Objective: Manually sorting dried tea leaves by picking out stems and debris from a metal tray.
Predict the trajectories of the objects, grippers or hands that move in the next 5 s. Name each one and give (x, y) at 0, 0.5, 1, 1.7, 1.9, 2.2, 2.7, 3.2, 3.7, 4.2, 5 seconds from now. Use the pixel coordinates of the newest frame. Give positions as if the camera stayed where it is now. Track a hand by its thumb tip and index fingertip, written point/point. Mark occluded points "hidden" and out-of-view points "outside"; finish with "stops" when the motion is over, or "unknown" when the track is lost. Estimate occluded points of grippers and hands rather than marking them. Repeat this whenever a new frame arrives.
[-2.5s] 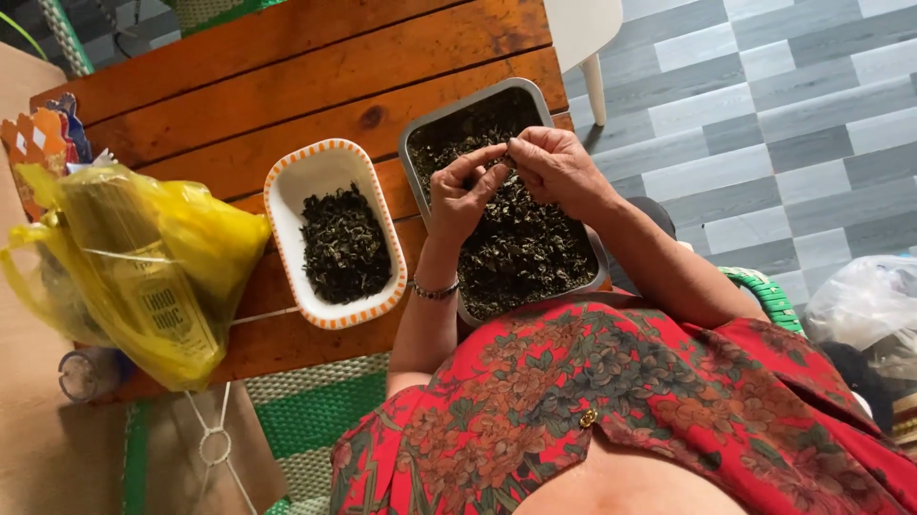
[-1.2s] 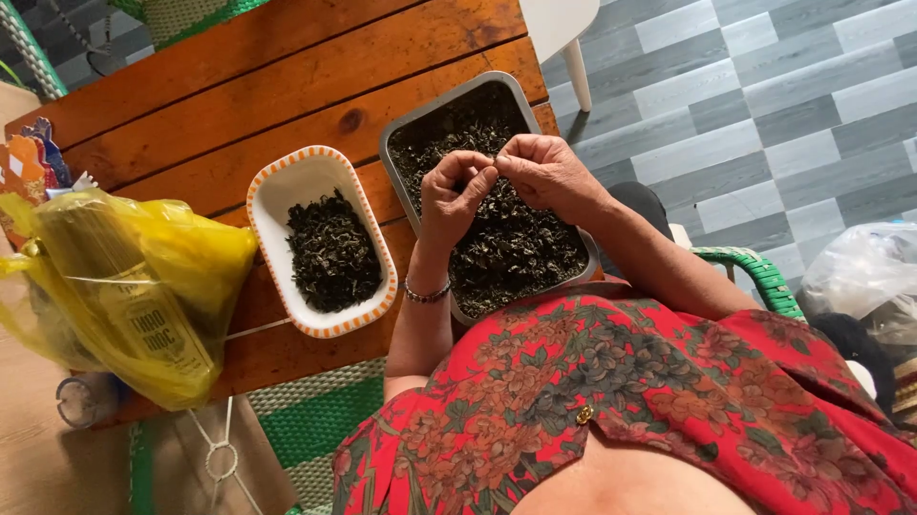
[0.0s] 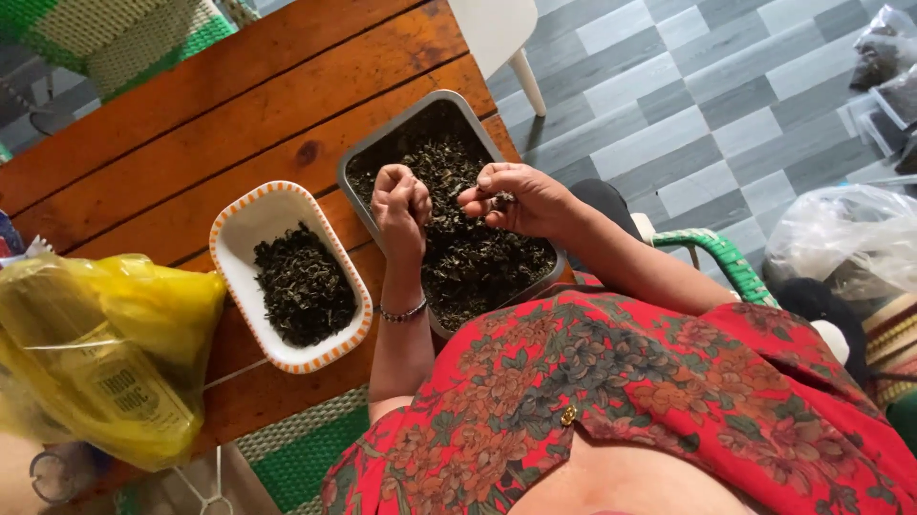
small bunch of dried tea leaves: (413, 207) (420, 210) (418, 214) (393, 205) (390, 206) (390, 205) (394, 206) (394, 209) (405, 212) (411, 203) (401, 207)
dried tea leaf piece: hidden hidden hidden hidden hidden (437, 157) (436, 162) (437, 164) (431, 165) (443, 177) hidden
left hand: (409, 175)/(410, 179) (424, 179)/(420, 184) (423, 182)/(419, 187) (393, 179)/(396, 166) (391, 186)/(390, 176) (390, 187)/(388, 177) (394, 186)/(393, 176) (394, 187)/(395, 175) (407, 182)/(407, 165) (443, 183)/(442, 169) (402, 176)/(407, 180)
right hand: (479, 182)/(483, 184) (481, 198)/(478, 187) (478, 191)/(472, 182) (460, 145)/(456, 151) (444, 158)/(439, 154) (430, 162)/(427, 146) (433, 168)/(432, 157) (434, 171)/(431, 168) (440, 163)/(437, 163) (451, 175)/(451, 179) (462, 181)/(452, 166)

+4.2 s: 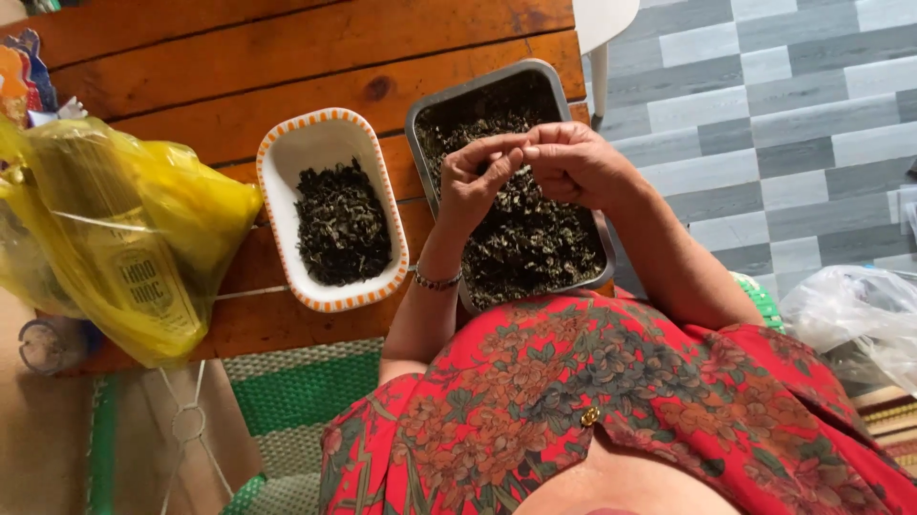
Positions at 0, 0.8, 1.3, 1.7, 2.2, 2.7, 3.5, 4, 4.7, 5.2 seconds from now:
small bunch of dried tea leaves: (481, 167) (468, 168) (460, 169) (458, 168) (456, 168) (462, 170) (475, 167) (474, 165) (471, 164) hidden
left hand: (521, 155)/(525, 139) (478, 136)/(482, 142) (459, 132)/(461, 142) (457, 132)/(461, 145) (456, 132)/(460, 146) (462, 133)/(468, 145) (523, 161)/(510, 129) (515, 152)/(511, 142) (501, 147)/(503, 146) (482, 173)/(487, 177)
right hand: (528, 149)/(526, 153) (530, 158)/(525, 140) (531, 160)/(534, 158) (530, 163)/(533, 153) (534, 154)/(539, 159) (539, 151)/(535, 166) (521, 132)/(517, 150) (514, 139)/(508, 159) (510, 141)/(510, 161) (490, 167)/(494, 183)

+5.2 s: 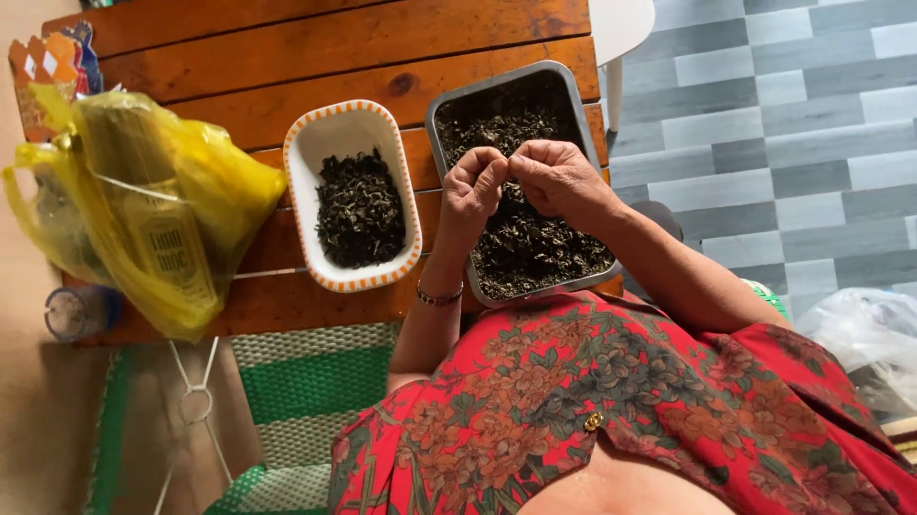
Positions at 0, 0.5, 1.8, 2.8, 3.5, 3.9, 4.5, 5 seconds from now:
left hand: (502, 163)/(506, 168) (435, 161)/(443, 165) (389, 130)/(382, 126) (516, 144)/(521, 130) (522, 129)/(519, 115) (489, 117)/(484, 100) (508, 124)/(501, 107) (480, 115)/(477, 103)
right hand: (510, 156)/(513, 172) (444, 158)/(449, 170) (531, 115)/(526, 124) (576, 137)/(567, 144) (579, 142)/(570, 148) (583, 140)/(574, 148) (585, 142)/(577, 148) (575, 125)/(569, 117)

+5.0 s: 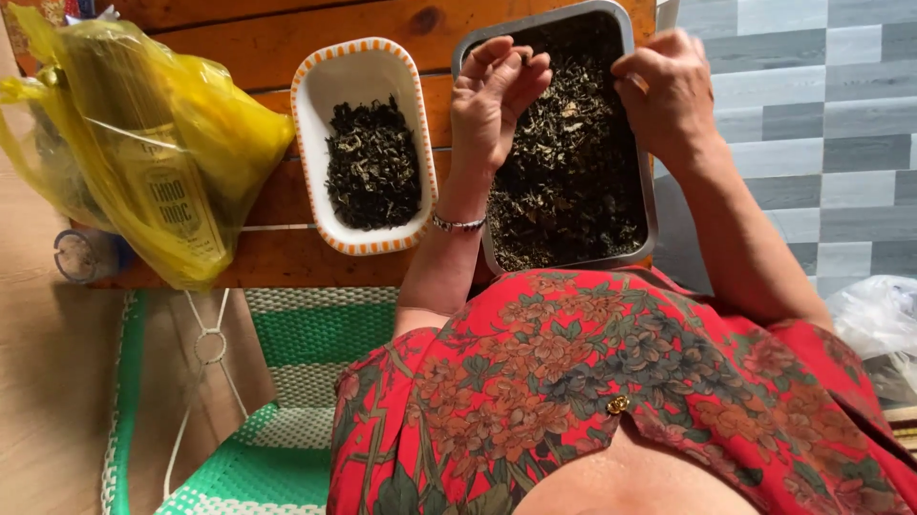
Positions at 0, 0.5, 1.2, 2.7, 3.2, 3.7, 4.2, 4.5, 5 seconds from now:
left hand: (512, 62)/(510, 46) (486, 54)/(486, 38) (502, 70)/(502, 66) (499, 74)/(492, 74) (543, 63)/(540, 52) (583, 141)/(573, 106) (551, 94)/(551, 94) (549, 91)/(549, 88) (540, 83)/(534, 91)
right hand: (622, 78)/(616, 68) (552, 74)/(567, 67) (580, 90)/(580, 93) (637, 107)/(636, 122) (625, 142)/(629, 128) (622, 131)/(618, 116) (622, 134)/(617, 117) (627, 125)/(618, 111) (559, 117)/(561, 110)

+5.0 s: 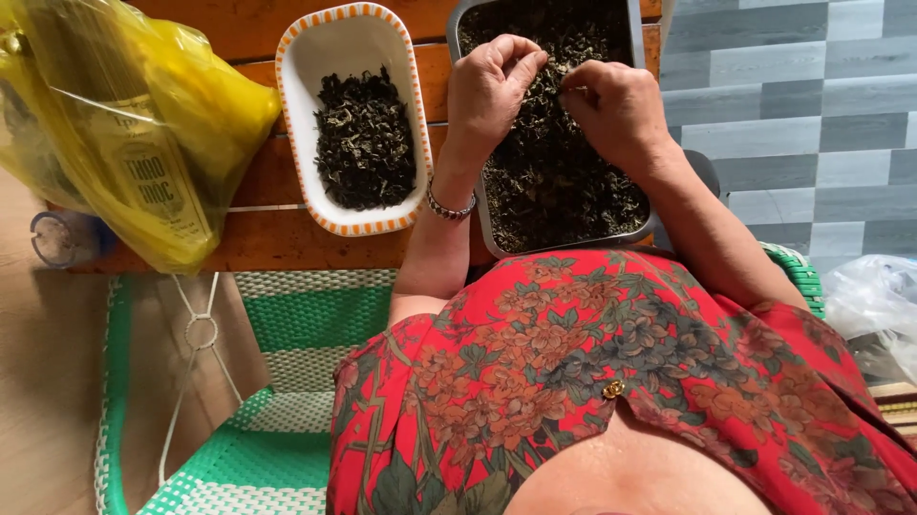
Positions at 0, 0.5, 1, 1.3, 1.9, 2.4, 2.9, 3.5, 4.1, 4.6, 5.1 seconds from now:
left hand: (544, 54)/(538, 63) (544, 55)/(541, 58) (566, 94)/(553, 88) (563, 71)/(548, 79) (553, 57)/(546, 66) (537, 37)/(545, 48) (502, 30)/(508, 25) (505, 27)/(517, 39) (554, 67)/(552, 57) (517, 88)/(533, 87) (551, 93)/(553, 92)
right hand: (563, 92)/(565, 84) (579, 86)/(588, 85) (603, 73)/(613, 83) (617, 73)/(622, 74) (600, 102)/(603, 96) (602, 90)/(611, 92) (565, 111)/(543, 104) (555, 98)/(556, 47) (592, 105)/(594, 94) (610, 133)/(610, 127) (623, 104)/(621, 100)

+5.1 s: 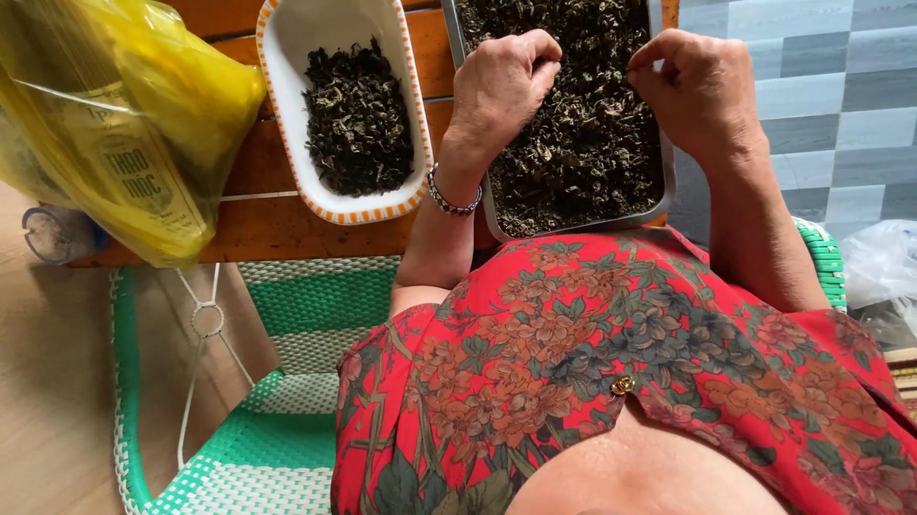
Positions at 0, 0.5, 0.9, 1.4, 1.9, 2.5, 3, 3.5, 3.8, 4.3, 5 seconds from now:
left hand: (556, 60)/(558, 59) (563, 56)/(557, 51) (560, 52)/(556, 47) (556, 57)/(555, 49) (567, 81)/(561, 75) (556, 66)/(550, 61) (574, 100)/(572, 92) (570, 94)/(569, 92) (567, 102)/(561, 106) (557, 84)/(548, 84) (568, 92)/(563, 72)
right hand: (635, 70)/(634, 66) (595, 25)/(621, 20) (607, 34)/(607, 39) (649, 50)/(646, 48) (656, 71)/(638, 64) (615, 79)/(619, 78) (627, 78)/(627, 79) (643, 76)/(641, 78) (617, 69)/(629, 78) (578, 99)/(584, 88) (614, 85)/(609, 82)

